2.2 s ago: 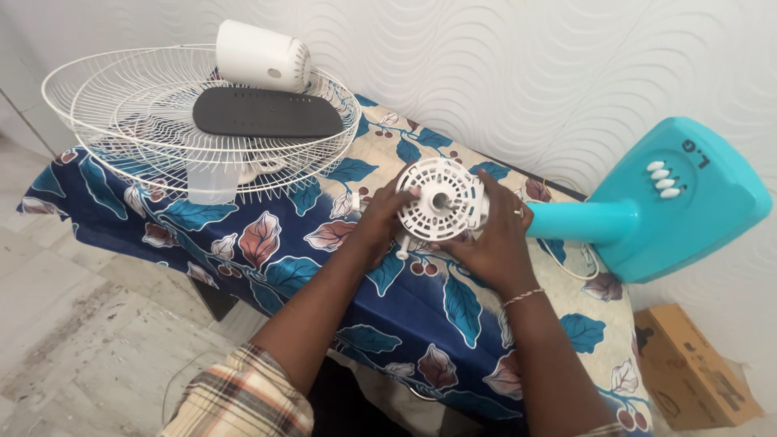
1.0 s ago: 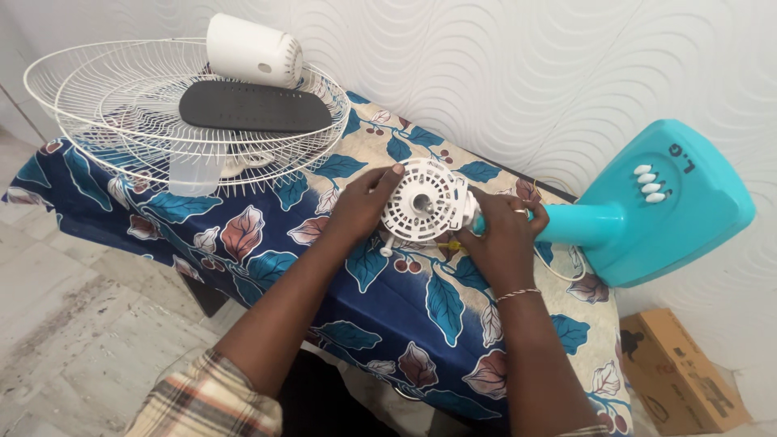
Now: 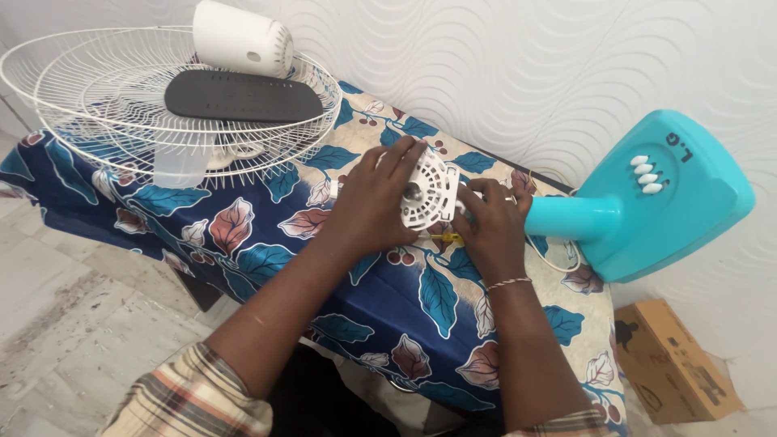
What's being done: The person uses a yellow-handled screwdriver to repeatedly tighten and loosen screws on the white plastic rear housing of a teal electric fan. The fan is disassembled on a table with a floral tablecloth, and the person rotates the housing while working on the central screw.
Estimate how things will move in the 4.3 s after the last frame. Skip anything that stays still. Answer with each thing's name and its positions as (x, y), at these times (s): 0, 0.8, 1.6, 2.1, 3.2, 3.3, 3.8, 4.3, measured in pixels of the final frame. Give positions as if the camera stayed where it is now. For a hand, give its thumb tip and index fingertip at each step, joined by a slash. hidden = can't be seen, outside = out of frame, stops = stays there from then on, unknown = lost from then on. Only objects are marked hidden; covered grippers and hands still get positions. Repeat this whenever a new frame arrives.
teal table fan with white motor housing: (577, 218) (579, 229) (575, 224) (557, 217) (554, 217) stops
left hand: (430, 233)/(423, 143) (411, 243)/(420, 140) (415, 238)/(407, 143) (415, 219)/(407, 157) (413, 219)/(407, 159) (413, 219)/(409, 158) (411, 223)/(408, 159) (411, 215)/(406, 165)
right hand: (453, 212)/(455, 193) (453, 210)/(457, 192) (454, 208)/(463, 184) (401, 232)/(441, 140) (387, 201)/(411, 146) (383, 199)/(409, 145) (387, 207)/(405, 149) (424, 181)/(413, 142)

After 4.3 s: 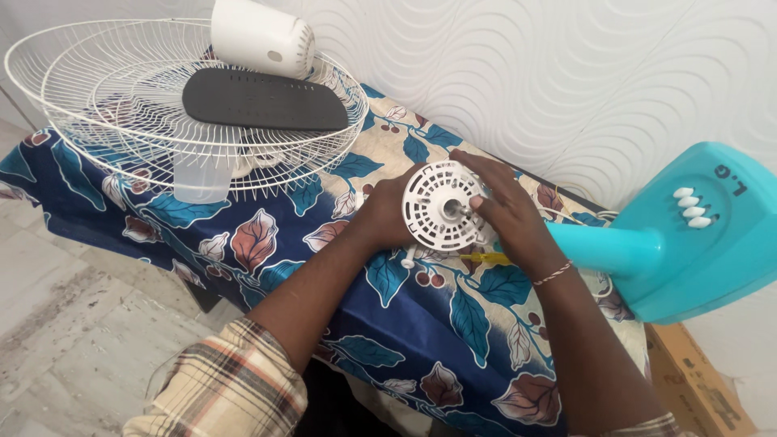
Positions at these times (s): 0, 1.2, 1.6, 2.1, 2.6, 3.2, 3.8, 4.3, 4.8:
teal table fan with white motor housing: (607, 250) (620, 257) (618, 258) (669, 265) (619, 257) stops
yellow-handled screwdriver: (483, 257) (483, 257) (491, 277) (571, 205) (494, 190) (477, 190) (476, 187) (470, 189) (484, 184)
right hand: (469, 200)/(455, 155) (497, 285)/(498, 275) (502, 290)/(505, 274) (600, 222)/(602, 207) (503, 197)/(511, 185) (464, 198)/(476, 167) (480, 187)/(488, 145) (471, 188)/(481, 152) (497, 185)/(503, 134)

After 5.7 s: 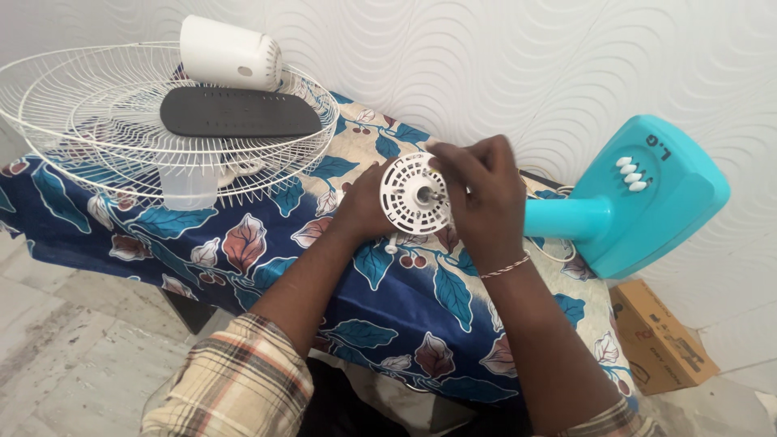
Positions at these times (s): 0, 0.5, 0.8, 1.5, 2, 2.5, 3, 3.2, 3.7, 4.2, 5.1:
yellow-handled screwdriver: (435, 164) (461, 175) (460, 168) (452, 169) (447, 171) (487, 187) (454, 223) (455, 223) (451, 220) (434, 221) (461, 225)
right hand: (437, 164)/(439, 141) (450, 176)/(461, 153) (445, 173)/(456, 143) (446, 178)/(447, 146) (436, 179)/(442, 151) (494, 192)/(516, 166) (454, 224)/(464, 207) (455, 225)/(465, 209) (450, 221)/(460, 204) (431, 226)/(437, 205) (478, 217)/(478, 207)

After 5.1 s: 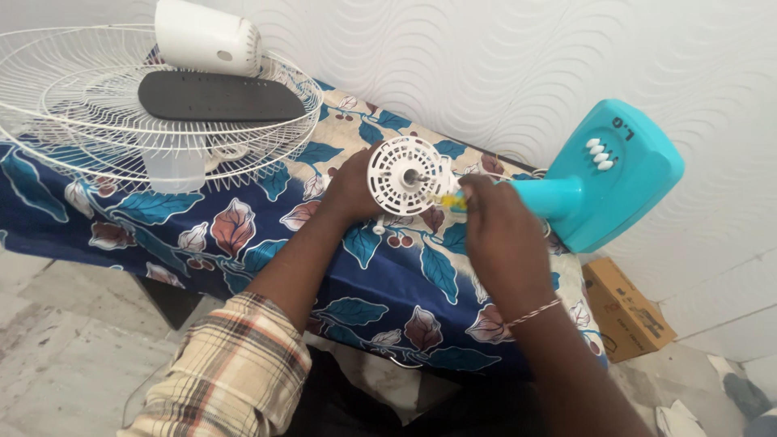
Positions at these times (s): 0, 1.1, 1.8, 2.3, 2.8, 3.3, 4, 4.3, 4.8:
yellow-handled screwdriver: (450, 200) (439, 174) (438, 164) hidden hidden hidden (429, 167) (428, 160) (440, 163)
right hand: (467, 192)/(466, 184) (438, 182)/(443, 170) (441, 176)/(453, 153) (420, 176)/(429, 177) (432, 170)/(433, 151) (427, 164)/(450, 158) (435, 151)/(458, 175) (426, 152)/(451, 148) (447, 165)/(460, 133)

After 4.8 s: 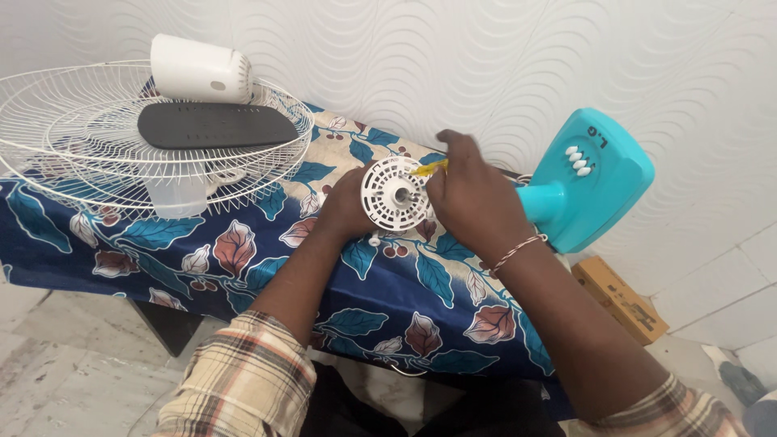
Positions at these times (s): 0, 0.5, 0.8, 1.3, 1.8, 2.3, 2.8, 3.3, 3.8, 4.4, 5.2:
yellow-handled screwdriver: (427, 169) (431, 168) (452, 179) (458, 228) (439, 241) hidden hidden hidden hidden hidden hidden
left hand: (402, 212)/(388, 172) (402, 213)/(387, 166) (402, 210)/(393, 170) (405, 207)/(382, 152) (401, 207)/(379, 156) (395, 202)/(379, 163) (398, 213)/(380, 163) (323, 199)/(325, 178) (305, 213)/(310, 209) (359, 179)/(351, 180) (383, 173)/(374, 167)
right hand: (434, 169)/(444, 140) (405, 166)/(415, 162) (458, 175)/(453, 167) (466, 237)/(463, 225) (433, 250)/(436, 236) (434, 176)/(414, 180) (412, 188)/(404, 180) (418, 189)/(408, 181) stops

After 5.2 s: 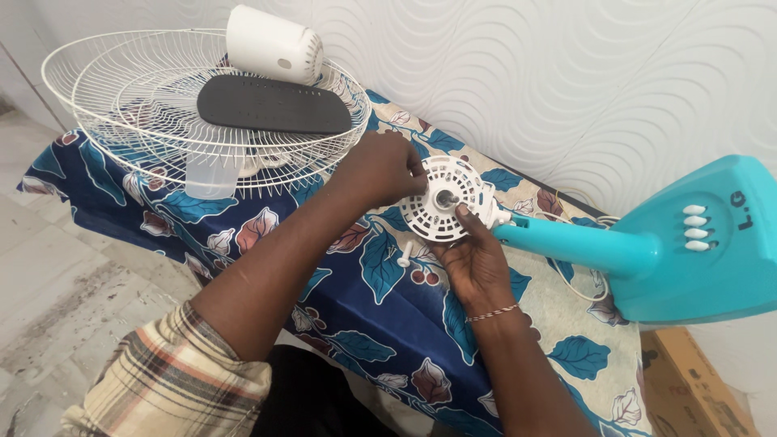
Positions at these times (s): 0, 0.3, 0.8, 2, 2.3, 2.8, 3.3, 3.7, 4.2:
teal table fan with white motor housing: (603, 249) (604, 247) (602, 246) (593, 237) (592, 231) (594, 234) (594, 234) stops
yellow-handled screwdriver: hidden hidden hidden (456, 281) (456, 281) (456, 281) (461, 270) (462, 250) (466, 75)
left hand: (422, 186)/(415, 176) (422, 189)/(416, 181) (422, 183)/(408, 162) (446, 195)/(438, 150) (447, 230)/(439, 150) (450, 207)/(443, 158) (460, 210)/(431, 116) (463, 210)/(424, 115) (460, 211)/(433, 120)
right hand: (460, 212)/(454, 196) (460, 210)/(453, 196) (464, 205)/(455, 195) (495, 193)/(468, 191) (495, 192)/(469, 196) (501, 202)/(462, 213) (481, 264)/(456, 246) (477, 268)/(467, 249) (478, 93)/(512, 41)

